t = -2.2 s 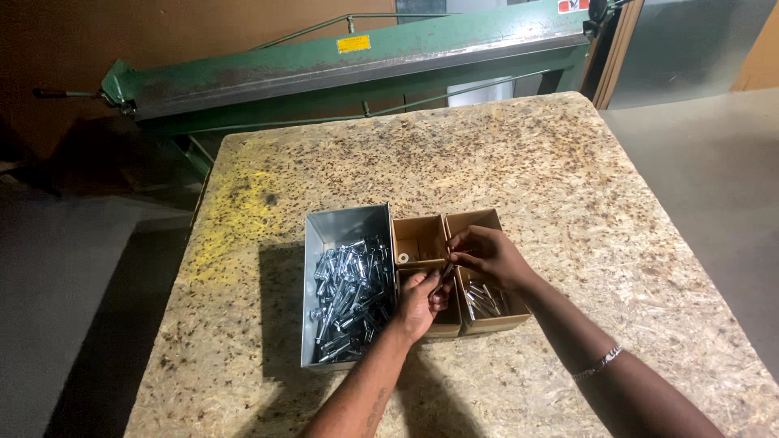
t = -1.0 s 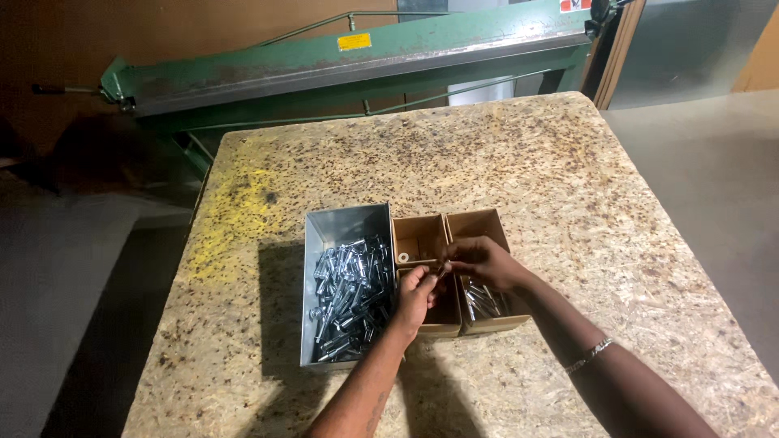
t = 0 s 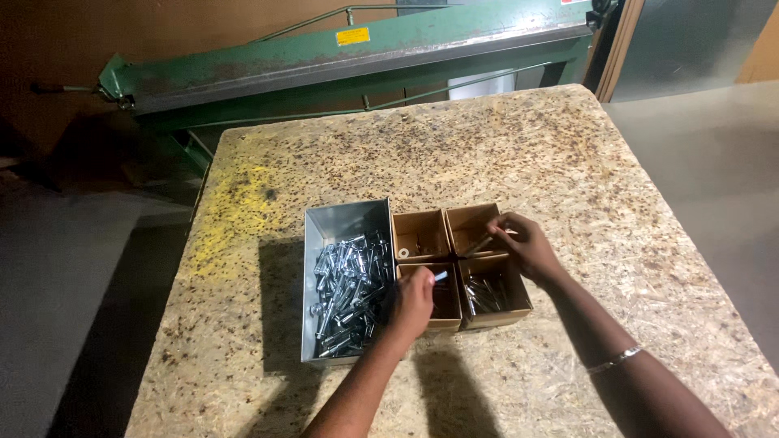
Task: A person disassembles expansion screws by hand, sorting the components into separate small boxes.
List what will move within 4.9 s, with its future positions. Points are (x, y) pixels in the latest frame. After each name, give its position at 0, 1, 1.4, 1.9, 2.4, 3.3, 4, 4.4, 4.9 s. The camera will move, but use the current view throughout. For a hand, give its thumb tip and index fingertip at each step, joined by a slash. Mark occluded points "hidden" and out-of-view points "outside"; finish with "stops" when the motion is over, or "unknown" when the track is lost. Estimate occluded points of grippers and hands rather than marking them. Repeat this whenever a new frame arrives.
metal expansion screw sleeve: hidden hidden (375, 241) (446, 274) stops
left hand: (432, 277)/(434, 286) (336, 257)/(331, 258) (374, 247)/(370, 237) (446, 281)/(446, 276) (447, 271)/(447, 270) (440, 275)/(445, 269) (443, 269)/(445, 266) (452, 272)/(450, 276) (450, 273)/(454, 274)
right hand: (487, 236)/(486, 231) (469, 283)/(465, 275) (460, 270)/(457, 265) (451, 267)/(455, 274) (460, 266)/(457, 261) (455, 260)/(455, 257) (449, 263)/(450, 261) (458, 270)/(452, 261) (456, 268)/(453, 252)

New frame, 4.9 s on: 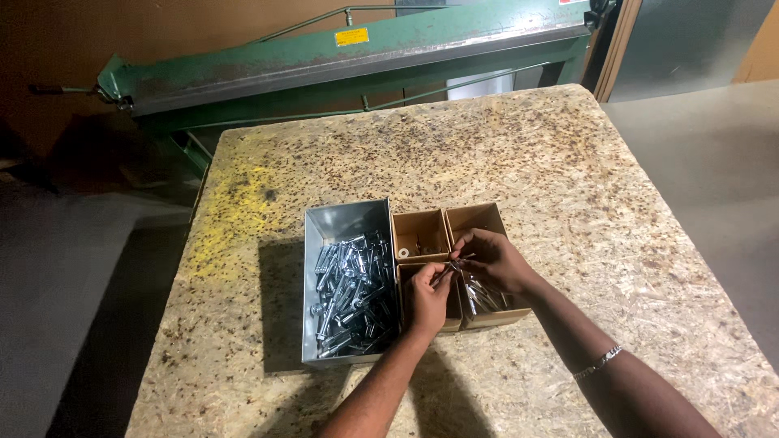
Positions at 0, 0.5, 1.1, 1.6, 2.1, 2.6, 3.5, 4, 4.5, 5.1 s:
threaded steel bolt: (453, 263) (452, 262) (445, 256) (436, 261) (472, 256) hidden hidden hidden hidden hidden
small hex nut: (458, 259) (476, 245) hidden hidden hidden hidden hidden hidden hidden hidden
metal expansion screw sleeve: hidden hidden hidden hidden hidden hidden (411, 248) (452, 276) (447, 274) (444, 272)
left hand: (451, 273)/(454, 274) (454, 271)/(454, 271) (442, 270)/(449, 264) (433, 276)/(442, 274) (434, 275)/(440, 278) (391, 261)/(394, 253) (398, 258)/(401, 246) (446, 281)/(450, 269) (438, 279)/(441, 262) (441, 278)/(447, 269)
right hand: (457, 268)/(454, 252) (468, 243)/(468, 220) (448, 257)/(447, 254) (432, 262)/(432, 258) (484, 247)/(478, 244) (478, 287)/(471, 269) (464, 266)/(462, 267) (458, 271)/(459, 271) (459, 266)/(455, 261) (451, 260)/(453, 264)

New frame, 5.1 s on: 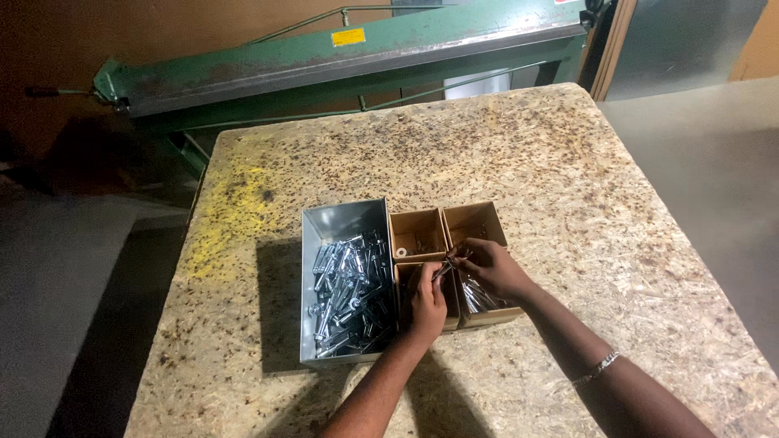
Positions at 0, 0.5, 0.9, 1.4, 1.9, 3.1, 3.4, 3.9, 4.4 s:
metal expansion screw sleeve: (441, 270) (444, 272) (448, 273) (441, 269) (442, 272) (427, 273) (430, 278) (423, 283) (421, 285)
small metal washer: hidden hidden (456, 265) (449, 260) (450, 261) (436, 231) hidden hidden hidden
left hand: (437, 276)/(443, 267) (436, 276)/(441, 266) (442, 278)/(450, 276) (442, 278)/(448, 277) (441, 276)/(448, 276) (425, 276)/(430, 274) (425, 283)/(432, 280) (416, 291)/(423, 289) (415, 292)/(422, 291)
right hand: (447, 259)/(449, 263) (454, 261)/(452, 258) (464, 270)/(451, 252) (452, 262)/(447, 247) (451, 261)/(448, 257) (432, 240)/(431, 237) (415, 234)/(418, 231) (408, 240)/(416, 242) (411, 246)/(418, 245)

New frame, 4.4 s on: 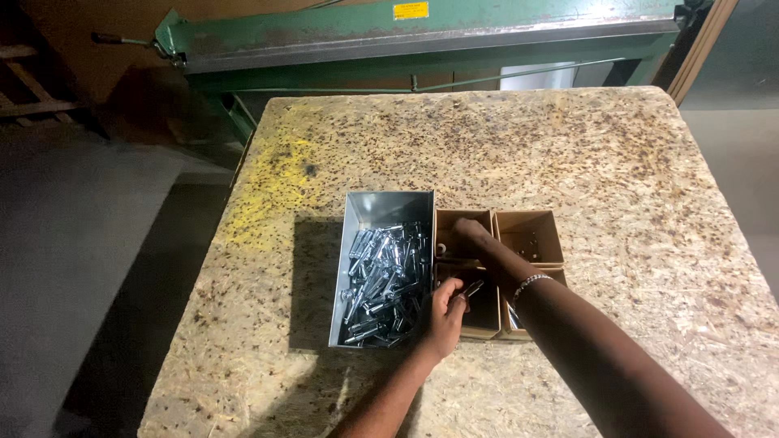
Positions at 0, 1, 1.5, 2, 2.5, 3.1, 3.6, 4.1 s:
steel expansion screw: hidden hidden hidden hidden hidden hidden (422, 247) (511, 293)
left hand: (463, 296)/(470, 296) (477, 293)/(478, 297) (481, 278)/(484, 252) (483, 269)/(478, 269) (479, 270)/(483, 257) (386, 248)/(387, 246) (420, 253)/(423, 244) (496, 305)/(502, 291)
right hand: (454, 241)/(461, 242) (543, 256)/(545, 253) (549, 275)/(549, 263) (539, 268)/(532, 255) (549, 276)/(528, 251) (545, 285)/(548, 256) (530, 289)/(529, 273) (518, 284)/(523, 294)

